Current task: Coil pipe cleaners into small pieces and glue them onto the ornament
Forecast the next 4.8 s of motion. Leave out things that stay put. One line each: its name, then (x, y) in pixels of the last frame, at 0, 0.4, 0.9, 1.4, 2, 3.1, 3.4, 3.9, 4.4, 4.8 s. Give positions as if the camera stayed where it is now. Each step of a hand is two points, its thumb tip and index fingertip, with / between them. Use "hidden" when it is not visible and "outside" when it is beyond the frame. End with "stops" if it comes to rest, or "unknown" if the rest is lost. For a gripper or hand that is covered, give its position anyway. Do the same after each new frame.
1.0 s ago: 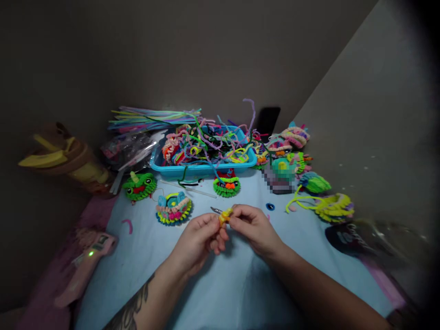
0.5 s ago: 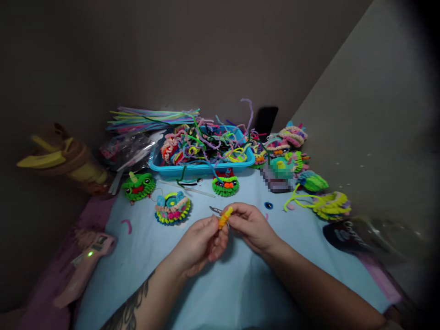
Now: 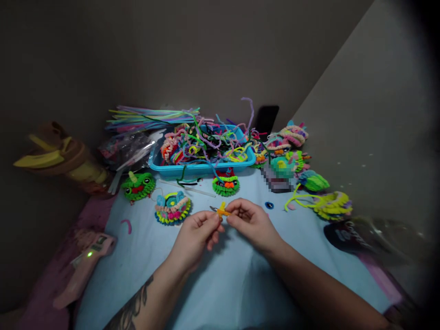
orange and yellow coiled pipe cleaner: (222, 211) (224, 217) (226, 217) (219, 211) (224, 217) (219, 213) (223, 215) (226, 223) (220, 212) (225, 220)
left hand: (223, 214)/(223, 229) (227, 217)/(226, 232) (221, 213)/(227, 226) (225, 218)/(216, 214) (225, 219)/(225, 227) (218, 218)/(213, 212) (225, 219)/(221, 219) (227, 218)/(228, 231) (224, 217)/(217, 214) (227, 217)/(229, 230)

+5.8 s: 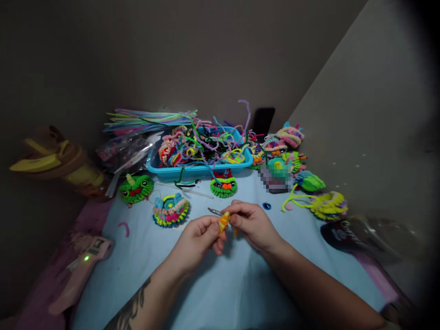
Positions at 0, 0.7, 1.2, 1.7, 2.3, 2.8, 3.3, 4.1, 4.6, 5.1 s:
orange and yellow coiled pipe cleaner: (224, 221) (221, 215) (225, 229) (221, 216) (186, 199) (184, 199) (187, 199) (192, 199) (210, 213) (208, 209)
small metal scissors: (214, 211) (214, 211) (214, 211) (214, 211) (222, 216) (222, 215) (223, 222) (226, 217) (228, 232) (225, 229)
left hand: (226, 221)/(226, 235) (227, 226)/(224, 226) (228, 230)/(230, 244) (224, 222)/(222, 225) (188, 205)/(190, 204) (188, 208)/(190, 207) (189, 205)/(195, 207) (196, 206)/(195, 209) (205, 217)/(210, 217) (202, 214)/(207, 216)
right hand: (227, 218)/(222, 213) (226, 215)/(223, 212) (227, 221)/(223, 222) (232, 213)/(231, 205) (234, 223)/(232, 222) (235, 221)/(234, 221) (243, 220)/(235, 222) (235, 232)/(235, 230) (238, 261)/(227, 253) (247, 258)/(233, 259)

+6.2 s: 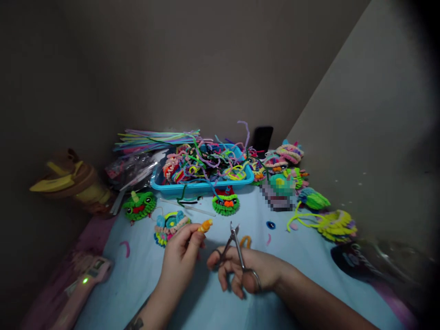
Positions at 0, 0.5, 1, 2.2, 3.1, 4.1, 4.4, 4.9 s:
orange and yellow coiled pipe cleaner: (206, 225) (192, 217) (203, 224) (208, 270) (168, 227) (163, 220) (173, 245) (213, 222)
small metal scissors: (236, 247) (233, 231) (222, 233) stops
left hand: (201, 230)/(206, 232) (193, 220)/(200, 228) (207, 232)/(203, 235) (208, 297)/(209, 282) (102, 308)/(109, 300) (87, 304)/(90, 286) (168, 263)/(170, 250) (217, 229)/(216, 222)
right hand: (246, 297)/(212, 269) (240, 233)/(232, 236) (234, 239)/(234, 243) (207, 265)/(211, 262) (170, 218)/(168, 223) (164, 217)/(165, 222) (172, 240)/(176, 243) (217, 216)/(214, 217)

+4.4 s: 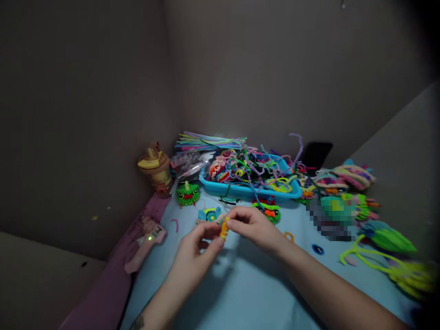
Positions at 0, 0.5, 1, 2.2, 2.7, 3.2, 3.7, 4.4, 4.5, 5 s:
orange and yellow coiled pipe cleaner: (224, 228) (260, 221) (246, 217) (251, 260) (242, 262) hidden hidden hidden hidden (243, 251)
left hand: (221, 241)/(220, 233) (264, 228)/(262, 222) (251, 216)/(247, 208) (232, 266)/(236, 248) (228, 265)/(234, 261) (229, 266)/(234, 266) (230, 266)/(235, 269) (228, 265)/(233, 267) (226, 262)/(231, 261) (231, 254)/(235, 250)
right hand: (225, 224)/(226, 229) (264, 217)/(261, 216) (261, 225)/(258, 218) (249, 263)/(246, 260) (246, 266)/(246, 269) (246, 266)/(244, 266) (246, 268)/(244, 268) (245, 267)/(242, 267) (245, 265)/(241, 265) (236, 259)/(241, 251)

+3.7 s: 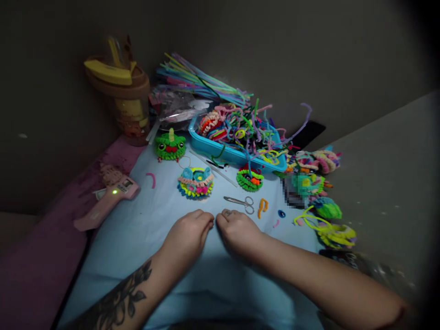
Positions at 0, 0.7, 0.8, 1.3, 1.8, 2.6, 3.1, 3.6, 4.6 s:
orange and yellow coiled pipe cleaner: hidden hidden hidden (235, 214) (226, 204) (223, 213) (226, 207) stops
pink glue gun: (109, 201) (109, 201) (109, 201) (109, 201) (109, 201) (139, 197) (160, 194) (165, 189) (173, 181)
left hand: (210, 224)/(215, 226) (209, 224)/(214, 225) (208, 221)/(213, 220) (221, 216)/(225, 212) (214, 207)/(216, 208) unknown
right hand: (223, 225)/(220, 224) (223, 224)/(218, 224) (224, 223)/(219, 222) (229, 223)/(231, 214) (230, 208)/(227, 202) (227, 215)/(225, 210) (230, 210)/(228, 205) stops

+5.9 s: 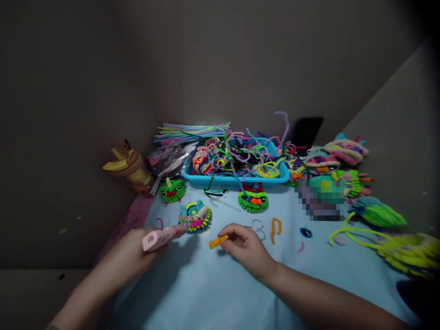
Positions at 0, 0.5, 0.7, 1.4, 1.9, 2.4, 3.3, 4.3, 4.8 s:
orange and yellow coiled pipe cleaner: (218, 241) (203, 213) (195, 207) (191, 214) stops
pink glue gun: (146, 231) (122, 234) (127, 238) (116, 250) stops
right hand: (218, 242)/(220, 238) (207, 210)/(203, 213) (197, 205)/(194, 211) (192, 208)/(190, 212) (192, 207)/(191, 212) (191, 208)/(191, 212) (193, 215)/(191, 217) stops

